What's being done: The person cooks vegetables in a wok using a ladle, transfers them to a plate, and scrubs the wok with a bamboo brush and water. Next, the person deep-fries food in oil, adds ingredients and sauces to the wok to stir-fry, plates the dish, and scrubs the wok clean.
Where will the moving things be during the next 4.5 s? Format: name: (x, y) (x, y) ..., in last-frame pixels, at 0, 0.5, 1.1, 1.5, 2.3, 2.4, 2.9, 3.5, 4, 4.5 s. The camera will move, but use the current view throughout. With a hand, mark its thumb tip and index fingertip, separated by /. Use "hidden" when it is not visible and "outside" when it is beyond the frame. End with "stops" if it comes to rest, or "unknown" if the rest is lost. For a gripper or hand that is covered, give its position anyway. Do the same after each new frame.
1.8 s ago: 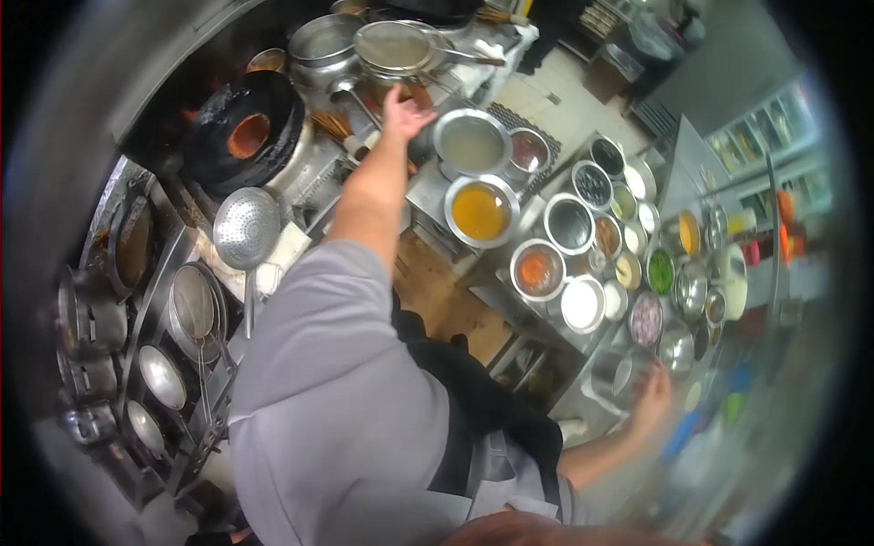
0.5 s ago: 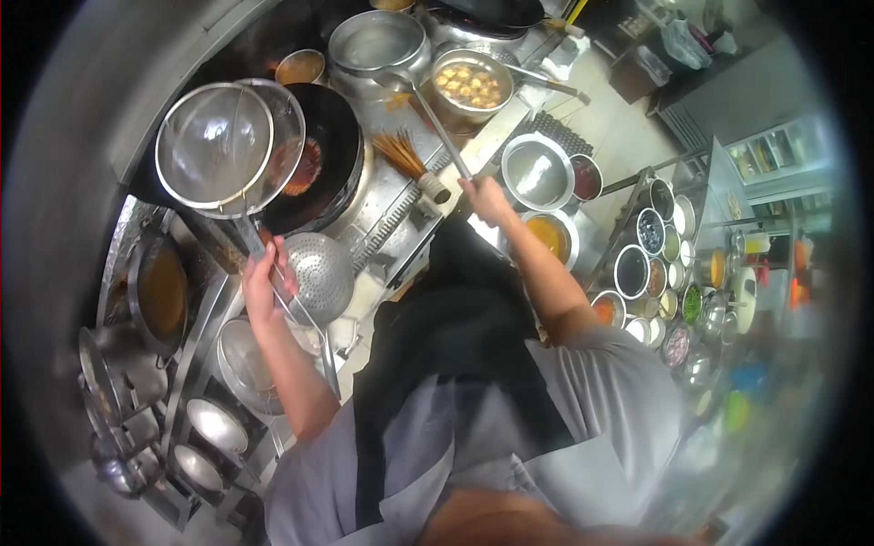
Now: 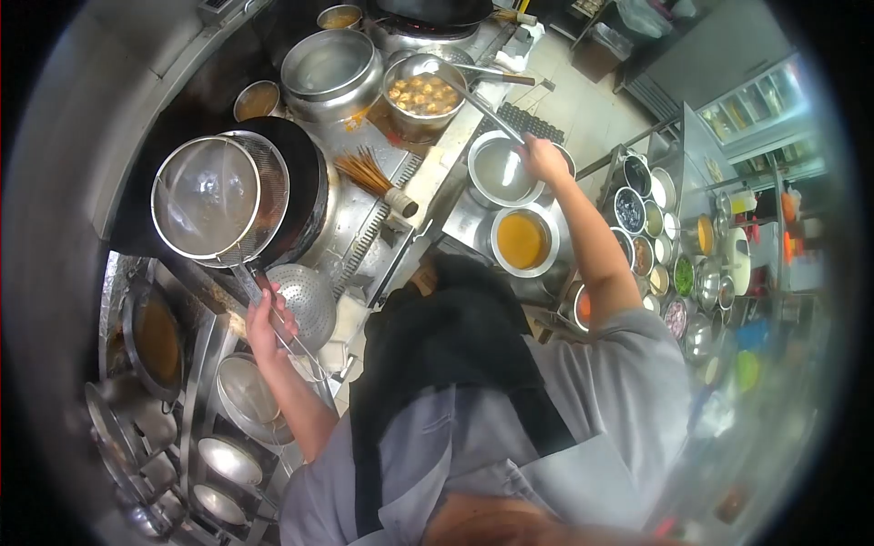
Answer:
stacked wire mesh strainers: (214, 199) (271, 156) (317, 136) (334, 130) (364, 101) (363, 96) (365, 61) (412, 63) (422, 70) (417, 57)
long steel ladle: (471, 100) (471, 96) (488, 93) (488, 94) (486, 106) (485, 108) (495, 105) (494, 73) (483, 84) (521, 44)
golden fried food pieces: (423, 94) (423, 94) (433, 98) (430, 96) (426, 93) (426, 92) (440, 86) (433, 52) (414, 64) (396, 54)
left hand: (263, 291)/(275, 287) (319, 257)/(328, 255) (365, 236)/(372, 237) (378, 229)/(381, 230) (401, 195)/(399, 197) (399, 190)/(396, 192) (389, 149)/(387, 149) (419, 132)/(421, 136) (417, 143)/(427, 144) (403, 142)/(417, 140)
right hand: (518, 147)/(528, 145) (528, 126)/(534, 123) (535, 113)/(548, 121) (524, 101)/(536, 111) (531, 116)/(521, 127) (531, 119)/(519, 129) (540, 118)/(527, 127) (543, 89)/(532, 101) (523, 141)/(524, 133) (570, 109)/(560, 112)

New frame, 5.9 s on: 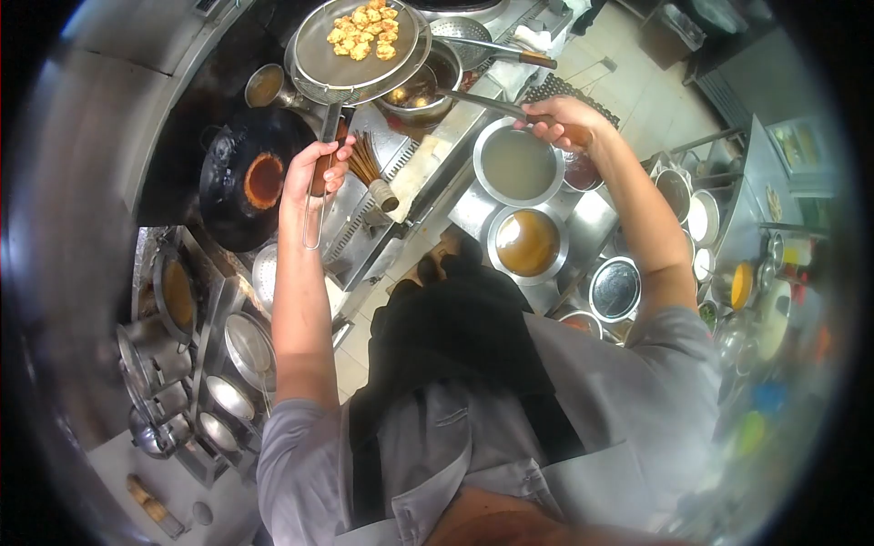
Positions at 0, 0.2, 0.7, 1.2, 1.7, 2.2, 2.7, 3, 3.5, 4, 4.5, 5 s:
stacked wire mesh strainers: (356, 46) (354, 50) (350, 57) (347, 55) (347, 53) (335, 64) (342, 80) (374, 73) (383, 66) (342, 83) (208, 200) (179, 191)
long steel ladle: (467, 97) (468, 100) (466, 109) (459, 108) (463, 108) (474, 94) (449, 60) (428, 57) (445, 51) (441, 46) (354, 98) (396, 143)
golden fried food pieces: (365, 30) (359, 32) (354, 39) (351, 37) (350, 35) (341, 50) (356, 65) (388, 59) (396, 52) (363, 56) (227, 178) (261, 185)
left hand: (331, 143)/(351, 141) (331, 145)/(349, 143) (330, 154)/(348, 151) (328, 155)/(345, 150) (328, 151)/(347, 148) (330, 165)/(345, 160) (352, 167)/(363, 165) (373, 155)/(383, 155) (385, 151)/(396, 151) (351, 175)/(362, 173) (236, 262)/(235, 264) (217, 267)/(215, 262)
right hand: (526, 109)/(524, 125) (537, 118)/(529, 136) (530, 145)/(524, 155) (527, 153)/(522, 160) (534, 146)/(522, 158) (542, 138)/(526, 150) (528, 101)/(510, 116) (482, 139)/(481, 146) (499, 148)/(492, 145) (510, 145)/(498, 148) (402, 171)/(404, 178) (423, 198)/(429, 180)

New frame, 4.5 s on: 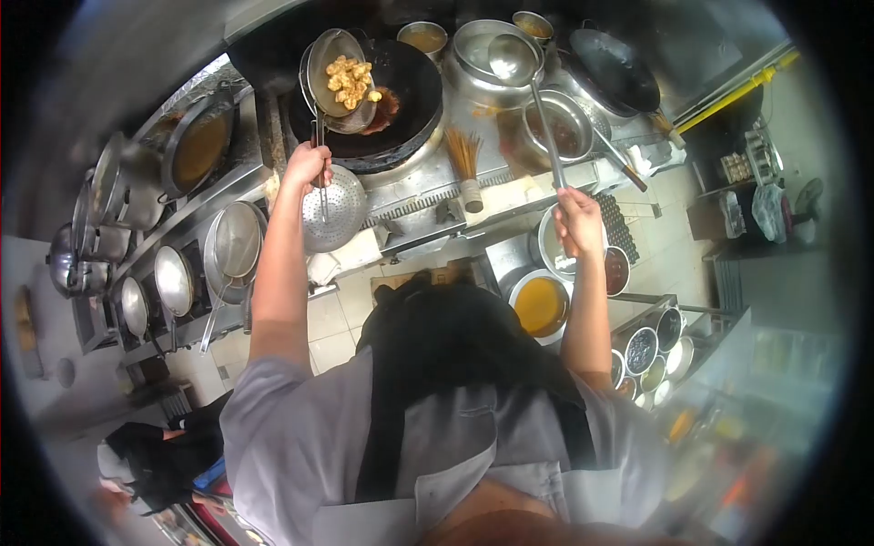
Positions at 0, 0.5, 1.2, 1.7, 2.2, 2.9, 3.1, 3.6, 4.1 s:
stacked wire mesh strainers: (337, 81) (322, 50) (563, 114) stops
long steel ladle: (541, 113) (507, 164) stops
small steel bowl: hidden hidden (468, 544) (468, 544) (457, 543) (545, 464) (506, 264) (416, 90) (562, 325)
golden fried food pieces: (350, 81) (371, 109) stops
chopped mixed vegetables: hidden hidden (466, 543) (466, 543) (455, 539) (541, 463) (495, 268) (345, 114) hidden
left hand: (329, 152)/(327, 153) (311, 141)/(311, 136) (558, 169)/(562, 184) (495, 258)/(483, 246) (499, 251)/(491, 241) (408, 335)/(404, 314) (412, 306)/(414, 292) (409, 285)/(411, 275) (454, 340)/(459, 336)
right hand: (562, 190)/(556, 196) (510, 221)/(521, 210) (476, 392)/(477, 388) (448, 519)/(441, 512) outside (553, 490)/(550, 495) (534, 285)/(549, 284) (425, 77)/(430, 79) (579, 360)/(579, 352)

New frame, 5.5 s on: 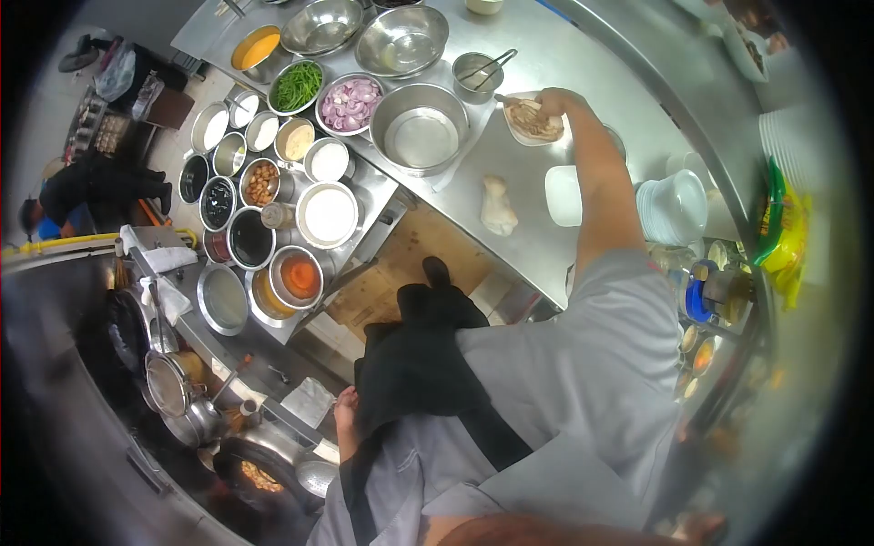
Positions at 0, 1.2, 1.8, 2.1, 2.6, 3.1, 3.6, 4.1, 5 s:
stacked wire mesh strainers: (167, 384) (167, 384) (163, 389) (174, 450) (199, 477) (183, 451) (165, 378) (168, 385) (168, 385)
long steel ladle: (223, 389) (223, 389) (223, 389) (223, 389) (223, 389) (223, 389) (223, 389) (223, 389) (207, 431)
small white dish: (533, 119) (547, 139) (191, 336) (154, 378) (169, 362) (150, 366) (530, 119) stops
sliced brown food strips: (530, 119) (547, 132) (190, 346) (152, 406) (169, 384) (172, 395) hidden hidden hidden
left hand: (349, 391)/(353, 387) (233, 422)/(236, 407) (186, 395)/(188, 396) (207, 463)/(209, 463) (230, 487)/(231, 483) (218, 468)/(219, 465) (195, 400)/(197, 397) (311, 406)/(318, 402) (325, 412)/(328, 409)
right hand: (546, 122)/(539, 111) (562, 119)/(548, 128) (191, 304)/(181, 289) (150, 373)/(144, 367) (167, 367)/(164, 358) (145, 371)/(144, 365) (253, 397)/(261, 391) (313, 371)/(315, 359) (238, 433)/(245, 424)

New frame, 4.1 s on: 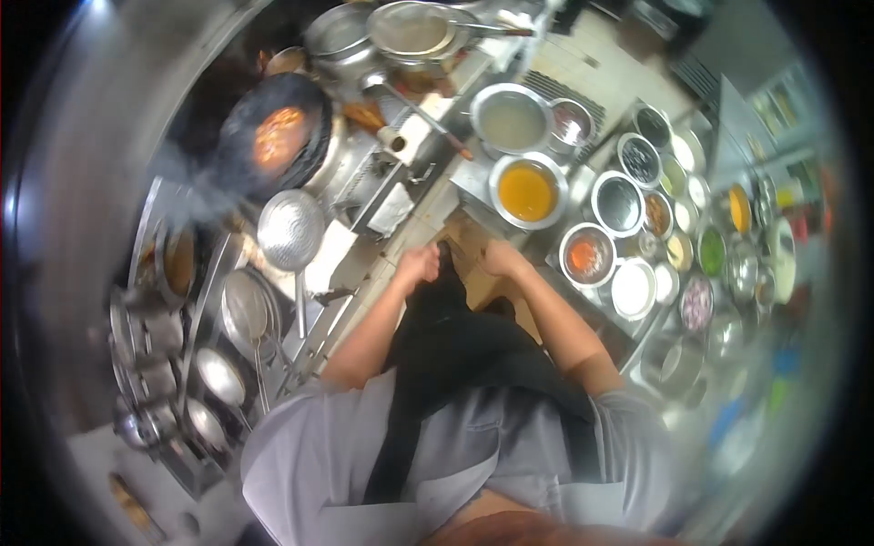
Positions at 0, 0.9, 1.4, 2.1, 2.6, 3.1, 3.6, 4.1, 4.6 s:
long steel ladle: (412, 108) (375, 86) (603, 210) (655, 373) (616, 351) (618, 357) (616, 354) (620, 350) (622, 349)
folded white cloth: (613, 418) (613, 418) (613, 418) (563, 418) (605, 325) stops
left hand: (432, 247)/(437, 256) (406, 250)/(407, 252) (522, 324)/(524, 320) (587, 415)/(587, 413) (620, 310)/(608, 306) (617, 301)/(607, 294) stops
right hand: (479, 256)/(489, 257) (400, 149)/(409, 158) (561, 374)/(557, 367) (607, 452)/(620, 440) (581, 420)/(591, 412) (582, 423)/(594, 415) (579, 419)/(591, 411) (581, 414)/(594, 408) (585, 414)/(598, 407)

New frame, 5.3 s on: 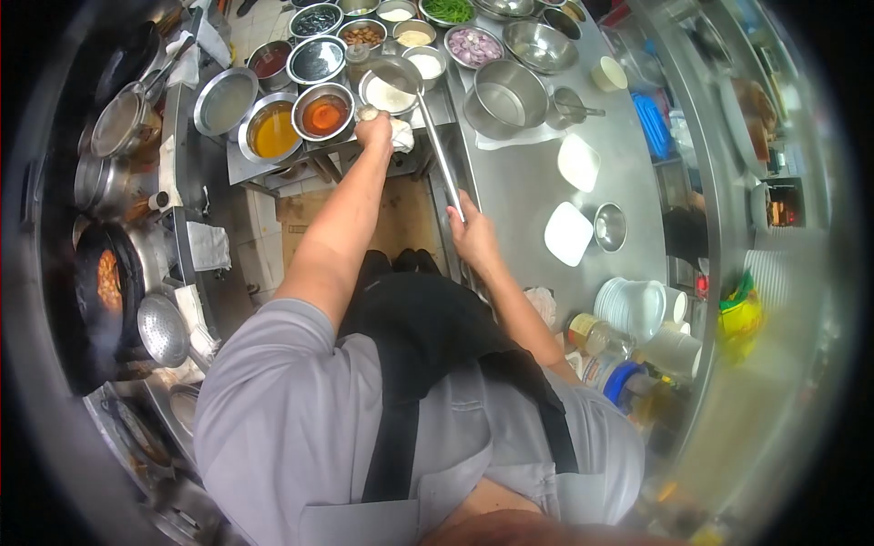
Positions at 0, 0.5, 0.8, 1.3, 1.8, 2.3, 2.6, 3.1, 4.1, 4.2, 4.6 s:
long steel ladle: (429, 126) (423, 136) (432, 122) (427, 136) (369, 114) (97, 236) (78, 270) (85, 265) stops
folded white cloth: (396, 132) (396, 132) (393, 135) (389, 136) (247, 252) (108, 300) (100, 284) (86, 292) (88, 279) (91, 279) (97, 279)
left hand: (387, 112)/(378, 118) (388, 112)/(380, 116) (387, 113)/(379, 116) (387, 114)/(378, 118) (305, 229)/(313, 226) (128, 293)/(130, 283) (119, 277)/(120, 271) (113, 282)/(115, 278) (135, 275)/(133, 273) stops
right hand: (452, 208)/(461, 191) (453, 213)/(459, 196) (456, 200)/(463, 186) (455, 193)/(445, 197) (442, 182)/(426, 183) (126, 220)/(134, 231) (104, 263)/(111, 258) (89, 216)/(88, 214) (96, 217)/(91, 217) (94, 208)/(90, 209) (93, 221)/(93, 219)

